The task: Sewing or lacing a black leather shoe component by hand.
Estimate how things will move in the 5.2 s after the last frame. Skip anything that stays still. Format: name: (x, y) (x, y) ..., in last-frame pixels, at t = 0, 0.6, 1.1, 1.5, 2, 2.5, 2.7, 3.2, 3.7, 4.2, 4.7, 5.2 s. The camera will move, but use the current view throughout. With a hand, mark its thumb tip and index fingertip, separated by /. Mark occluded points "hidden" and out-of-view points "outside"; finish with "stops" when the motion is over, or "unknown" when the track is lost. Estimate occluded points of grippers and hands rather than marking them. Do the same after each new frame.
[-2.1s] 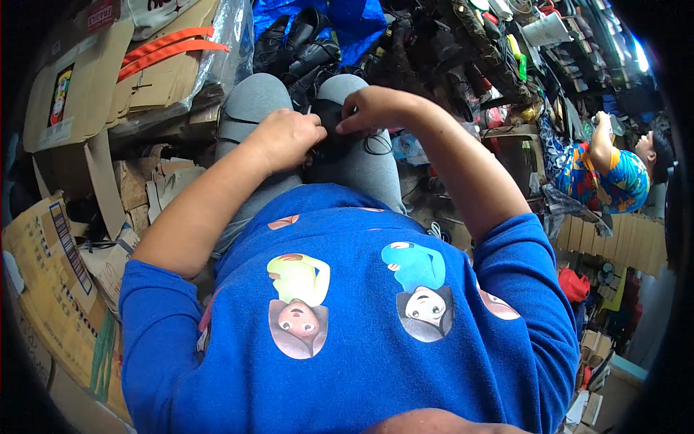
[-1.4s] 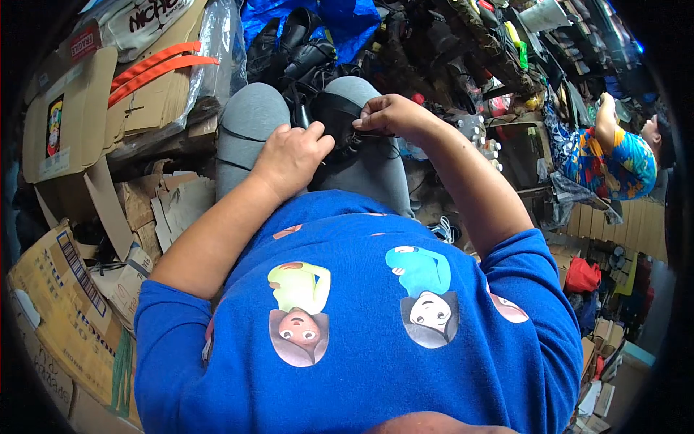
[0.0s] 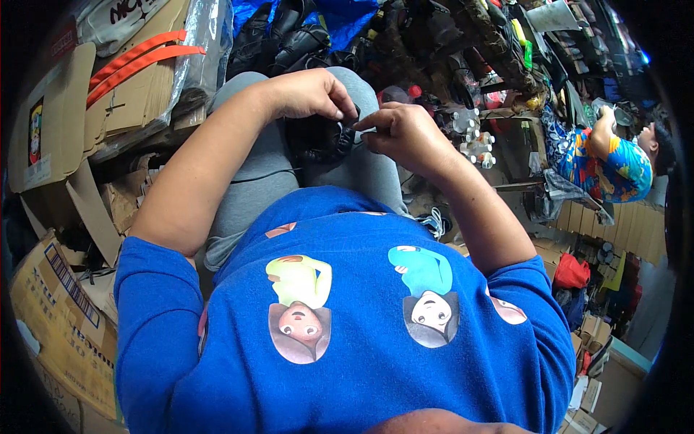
black leather shoe upper: (323, 133) (324, 134) (325, 128) (327, 128) (331, 129) (332, 133) (332, 128) (333, 127) (337, 126) (334, 126) (321, 122) (317, 123)
black sewing thread with needles: (354, 128) (351, 125) (286, 116) (308, 138) (329, 129) (340, 128) (345, 129) (346, 128) (370, 121) (342, 118) (354, 113) (298, 136)
left hand: (339, 119)/(353, 117) (339, 125)/(352, 117) (215, 101)/(215, 93) (280, 142)/(299, 129) (307, 134)/(320, 126) (322, 130)/(335, 123) (318, 138)/(327, 124) (332, 130)/(330, 119) (325, 125)/(326, 120) (321, 126)/(322, 121) (261, 128)/(264, 120) (253, 145)/(265, 136)
right hand: (370, 141)/(359, 129) (364, 132)/(357, 127) (369, 143)/(356, 132) (374, 147)/(353, 133) (371, 134)/(353, 127) (368, 137)/(351, 128) (365, 141)/(352, 127) (354, 131)/(355, 128) (395, 132)/(396, 130) (367, 121)/(366, 117) (446, 73)/(434, 74) (333, 130)/(339, 116)

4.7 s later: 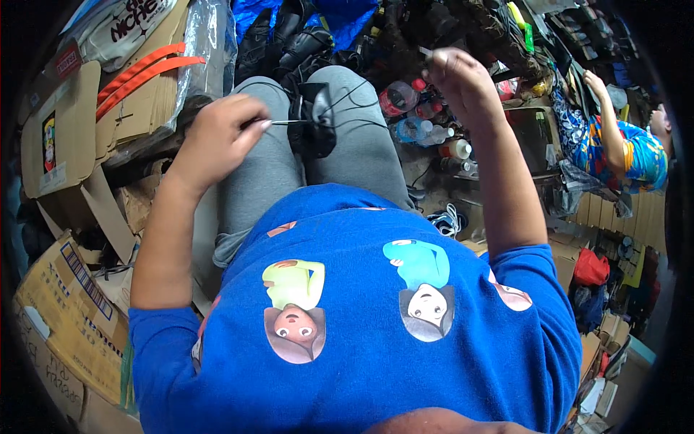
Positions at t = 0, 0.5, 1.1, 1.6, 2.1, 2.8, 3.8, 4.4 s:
black leather shoe upper: (314, 120) (317, 122) (320, 120) (320, 120) (326, 127) (324, 132) (319, 120) (319, 120)
black sewing thread with needles: (345, 109) (296, 135) (315, 121) (310, 116) (348, 111) (350, 123) (311, 118) (323, 115)
left hand: (258, 129)/(260, 122) (254, 146)/(264, 137) (220, 154)/(218, 151) (84, 142)/(78, 132) (331, 116)/(333, 107) (333, 128)/(348, 118) (239, 134)/(248, 119) (189, 64)/(199, 82)
right hand: (436, 61)/(426, 64) (329, 128)/(336, 113) (408, 127)/(401, 119) (491, 161)/(488, 149) (365, 105)/(359, 102) (365, 134)/(354, 126) (505, 120)/(492, 103) (461, 158)/(472, 162)

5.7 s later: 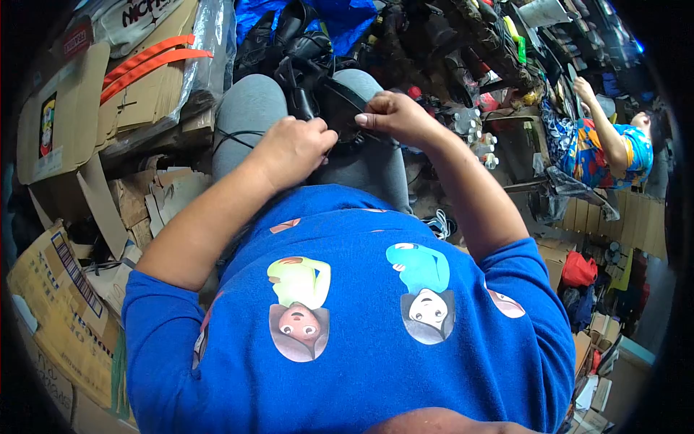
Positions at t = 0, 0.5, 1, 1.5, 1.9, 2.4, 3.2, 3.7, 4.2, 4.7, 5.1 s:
black leather shoe upper: (338, 115) (327, 123) (329, 131) (328, 133) (327, 134) (324, 136) (329, 130) (328, 130) (329, 133) (326, 130) (323, 128)
black sewing thread with needles: (367, 135) (285, 163) (365, 126) (361, 128) (356, 121) (346, 125) (338, 126) (337, 126) (345, 127) (345, 126) (352, 123)
left hand: (314, 157)/(321, 140) (295, 98)/(299, 89) (347, 113)/(353, 112) (344, 115)/(354, 114) (346, 117)/(353, 115) (334, 112)/(349, 102) (314, 126)/(331, 117) (315, 129)/(329, 122) (325, 131)/(337, 124) (337, 132)/(335, 127) (317, 128)/(314, 123)
right hand: (354, 123)/(372, 127) (359, 132)/(373, 139) (383, 132)/(372, 122) (381, 134)/(368, 122) (377, 128)/(364, 120) (360, 131)/(354, 126) (376, 134)/(357, 125) (376, 130)/(356, 125) (372, 137)/(356, 126) (356, 132)/(354, 127) (371, 128)/(374, 129)

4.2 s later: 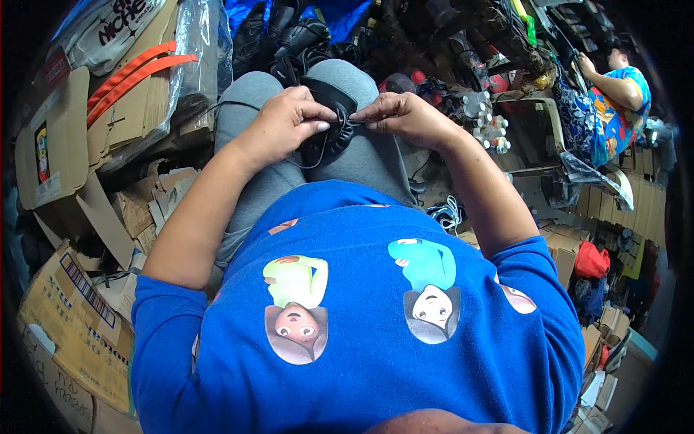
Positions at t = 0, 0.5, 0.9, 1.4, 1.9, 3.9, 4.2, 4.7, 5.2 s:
black leather shoe upper: (331, 123) (328, 119) (325, 118) (333, 120) (324, 119) (298, 110) (319, 115) (321, 121) (325, 127)
black sewing thread with needles: (343, 120) (343, 119) (349, 116) (372, 109) (339, 111) (295, 106) (366, 110) (348, 112) (350, 120)
left hand: (321, 126)/(333, 118) (334, 126)/(332, 121) (311, 125)/(308, 119) (327, 114)/(331, 112) (304, 122)/(306, 118) unknown
right hand: (372, 130)/(354, 119) (355, 125)/(353, 119) (370, 121)/(374, 121) (400, 92)/(403, 88) (366, 118)/(366, 113) (509, 175)/(512, 171) (403, 119)/(392, 106) (359, 117)/(354, 108) (369, 129)/(357, 122)

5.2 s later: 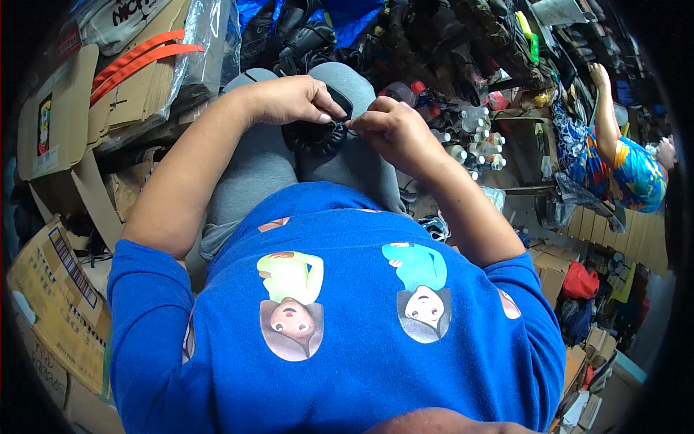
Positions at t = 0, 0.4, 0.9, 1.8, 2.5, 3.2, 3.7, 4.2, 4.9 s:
black leather shoe upper: (321, 129) (325, 125) (317, 114) (317, 114) (323, 121) (316, 127) (318, 127) (317, 118) (321, 121)
black sewing thread with needles: (345, 123) (348, 120) (319, 105) (321, 114) (362, 115) (346, 114) (345, 116) (316, 119) (327, 119)
left hand: (327, 126)/(344, 120) (313, 111)/(315, 85) (208, 53)/(229, 59) (145, 92)/(143, 72) (321, 121)/(317, 112) (331, 113)/(340, 109) (331, 117)/(343, 111) (280, 109)/(308, 94) (305, 122)/(317, 116)
right hand: (363, 132)/(352, 125) (367, 126)/(365, 123) (460, 157)/(456, 151) (489, 115)/(482, 106) (387, 130)/(386, 121) (362, 128)/(352, 115) (362, 120)/(354, 116) (362, 130)/(351, 118) (369, 123)/(346, 116)

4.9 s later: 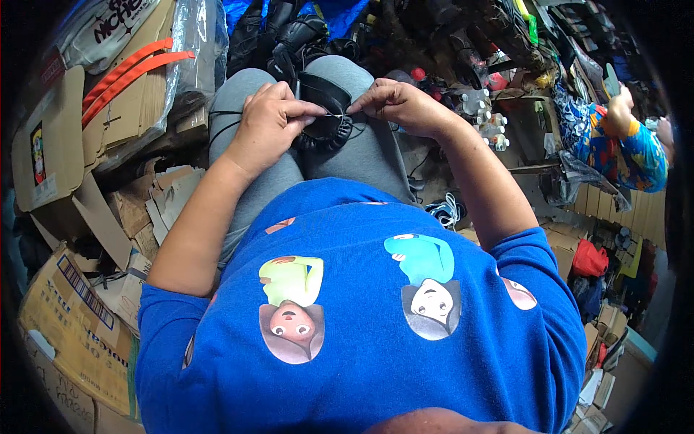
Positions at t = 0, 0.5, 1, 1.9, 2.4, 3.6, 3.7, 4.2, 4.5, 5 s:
black sewing thread with needles: (331, 115) (333, 115) (338, 114) (348, 109) (372, 113) (364, 108) (328, 118) (314, 111) (362, 107) (315, 109)
left hand: (308, 120)/(321, 113) (307, 121)/(320, 114) (318, 118)/(328, 112) (309, 119)/(306, 114) (326, 115)/(329, 109) (284, 131)/(295, 144) (283, 158)/(282, 165) (37, 155)/(30, 148) (304, 115)/(309, 99) (270, 114)/(266, 112)
right hand: (374, 116)/(350, 111) (367, 116)/(351, 112) (365, 121)/(348, 113) (368, 111)/(366, 107) (396, 84)/(399, 80) (418, 59)/(398, 75) (380, 109)/(368, 111) (497, 164)/(496, 155) (386, 102)/(379, 91) (357, 110)/(364, 115)

